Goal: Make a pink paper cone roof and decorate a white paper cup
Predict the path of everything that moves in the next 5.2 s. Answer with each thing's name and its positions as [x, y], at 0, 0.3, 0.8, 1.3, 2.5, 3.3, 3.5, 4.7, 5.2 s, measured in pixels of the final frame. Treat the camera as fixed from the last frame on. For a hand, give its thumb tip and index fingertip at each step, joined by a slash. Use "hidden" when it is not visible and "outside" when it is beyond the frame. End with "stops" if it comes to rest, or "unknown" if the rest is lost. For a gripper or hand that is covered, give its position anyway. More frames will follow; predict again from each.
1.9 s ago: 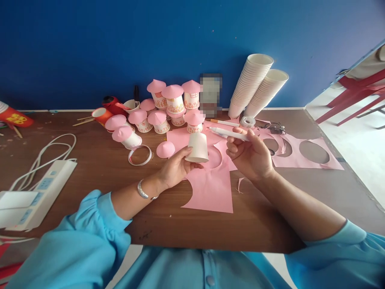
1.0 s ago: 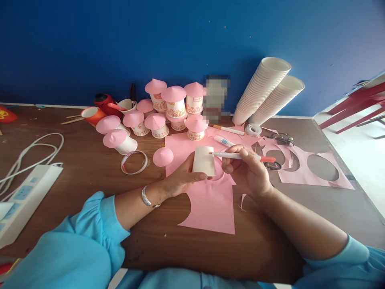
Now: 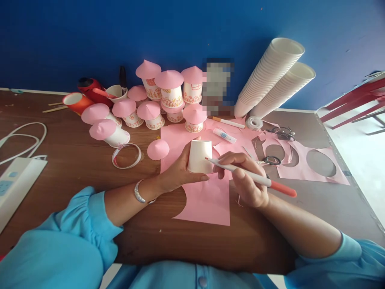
white marker with orange-red cap: [248, 185] [250, 197] [245, 203] stops

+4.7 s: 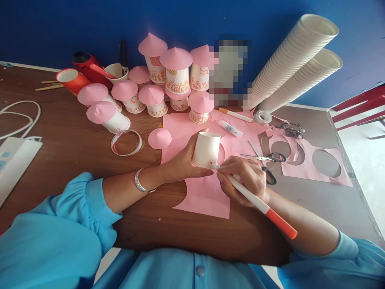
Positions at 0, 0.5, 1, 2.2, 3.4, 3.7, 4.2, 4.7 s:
white marker with orange-red cap: [252, 197] [252, 197] [251, 195] [272, 180] [262, 185] [263, 186] [260, 191] [258, 194]
left hand: [219, 173]/[210, 127] [218, 174]/[209, 127] [217, 174]/[210, 130] [215, 170]/[214, 138] [210, 168]/[216, 138] [210, 167]/[219, 138] [210, 167]/[214, 144] [212, 169]/[216, 139]
right hand: [220, 171]/[220, 176] [220, 170]/[220, 174] [220, 168]/[220, 173] [232, 163]/[234, 165] [225, 165]/[230, 168] [226, 165]/[231, 167] [223, 167]/[226, 169] [222, 169]/[224, 172]

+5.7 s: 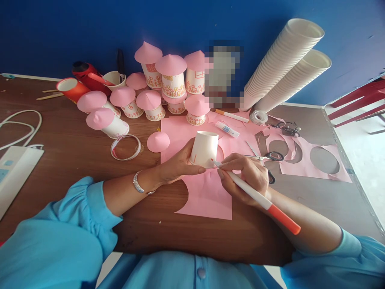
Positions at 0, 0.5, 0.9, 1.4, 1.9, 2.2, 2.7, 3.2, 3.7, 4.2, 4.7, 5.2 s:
white marker with orange-red cap: [253, 193] [253, 193] [252, 190] [255, 190] [257, 175] [250, 173] [236, 182] [228, 191] [261, 190] [255, 193] stops
left hand: [209, 171]/[210, 143] [209, 171]/[211, 144] [209, 170]/[210, 144] [209, 170]/[211, 144] [206, 168]/[211, 140] [202, 163]/[208, 138] [201, 162]/[210, 141] [210, 167]/[206, 142] [207, 163]/[213, 144] [209, 166]/[212, 145] stops
right hand: [221, 168]/[222, 172] [220, 167]/[222, 171] [219, 165]/[221, 170] [219, 170]/[222, 175] [232, 161]/[231, 150] [224, 156]/[225, 144] [219, 161]/[216, 159] [215, 172]/[210, 163] [228, 166]/[228, 165] [221, 167]/[226, 171] stops

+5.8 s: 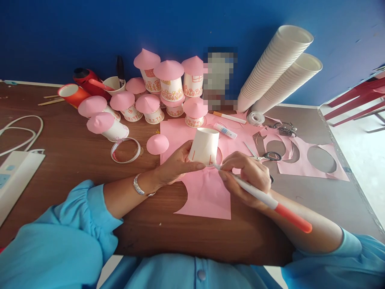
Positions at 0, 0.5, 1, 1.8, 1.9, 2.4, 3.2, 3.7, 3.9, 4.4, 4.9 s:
white marker with orange-red cap: [258, 194] [241, 164] [230, 170] [255, 188] [260, 191] [252, 197] [251, 196] [251, 194] [251, 193] [254, 196] [239, 170]
left hand: [207, 165]/[208, 146] [199, 155]/[210, 145] [203, 163]/[214, 148] [202, 161]/[211, 148] [203, 162]/[212, 149] [206, 166]/[211, 150] [208, 167]/[211, 150] [208, 167]/[212, 149] [208, 168]/[212, 151] [207, 165]/[211, 151] [198, 159]/[211, 148]
right hand: [221, 171]/[222, 171] [213, 162]/[230, 141] [222, 159]/[212, 162] unknown

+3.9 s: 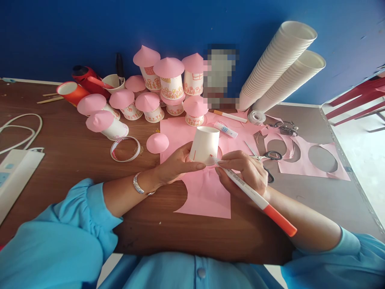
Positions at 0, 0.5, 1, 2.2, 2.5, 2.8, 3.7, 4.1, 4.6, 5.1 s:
white marker with orange-red cap: [251, 193] [254, 196] [239, 169] [258, 192] [263, 199] [259, 204] [257, 201] [259, 206] [247, 173] [227, 178]
left hand: [208, 167]/[212, 150] [207, 164]/[211, 150] [198, 158]/[211, 147] [199, 159]/[212, 147] [203, 164]/[211, 148] [206, 169]/[211, 150] [208, 171]/[212, 153] [207, 170]/[212, 152] [202, 166]/[211, 149] [206, 174]/[213, 146]
right hand: [218, 166]/[220, 168] [218, 168]/[219, 173] [215, 162]/[219, 155] unknown

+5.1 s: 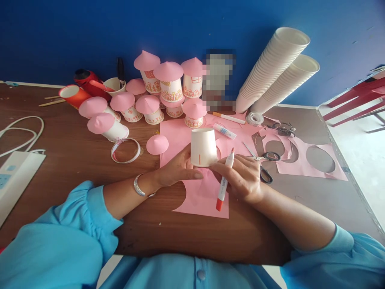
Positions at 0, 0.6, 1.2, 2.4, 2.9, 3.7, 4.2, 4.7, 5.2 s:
white marker with orange-red cap: [226, 178] [253, 201] [248, 199] [247, 198] [247, 198] [251, 204] [251, 207] [225, 179] [228, 180]
left hand: [205, 175]/[212, 147] [206, 169]/[211, 150] [208, 171]/[209, 152] [210, 171]/[209, 153] [210, 172]/[210, 154] [209, 172]/[210, 156] [207, 170]/[208, 151] [208, 169]/[211, 150] [200, 163]/[211, 149]
right hand: [217, 166]/[210, 167] [225, 176]/[221, 166] [217, 172]/[219, 174] [218, 171]/[219, 173] [217, 171]/[219, 173] [218, 176]/[219, 181] [219, 178]/[216, 180] [220, 167]/[210, 167] [221, 164]/[212, 165]

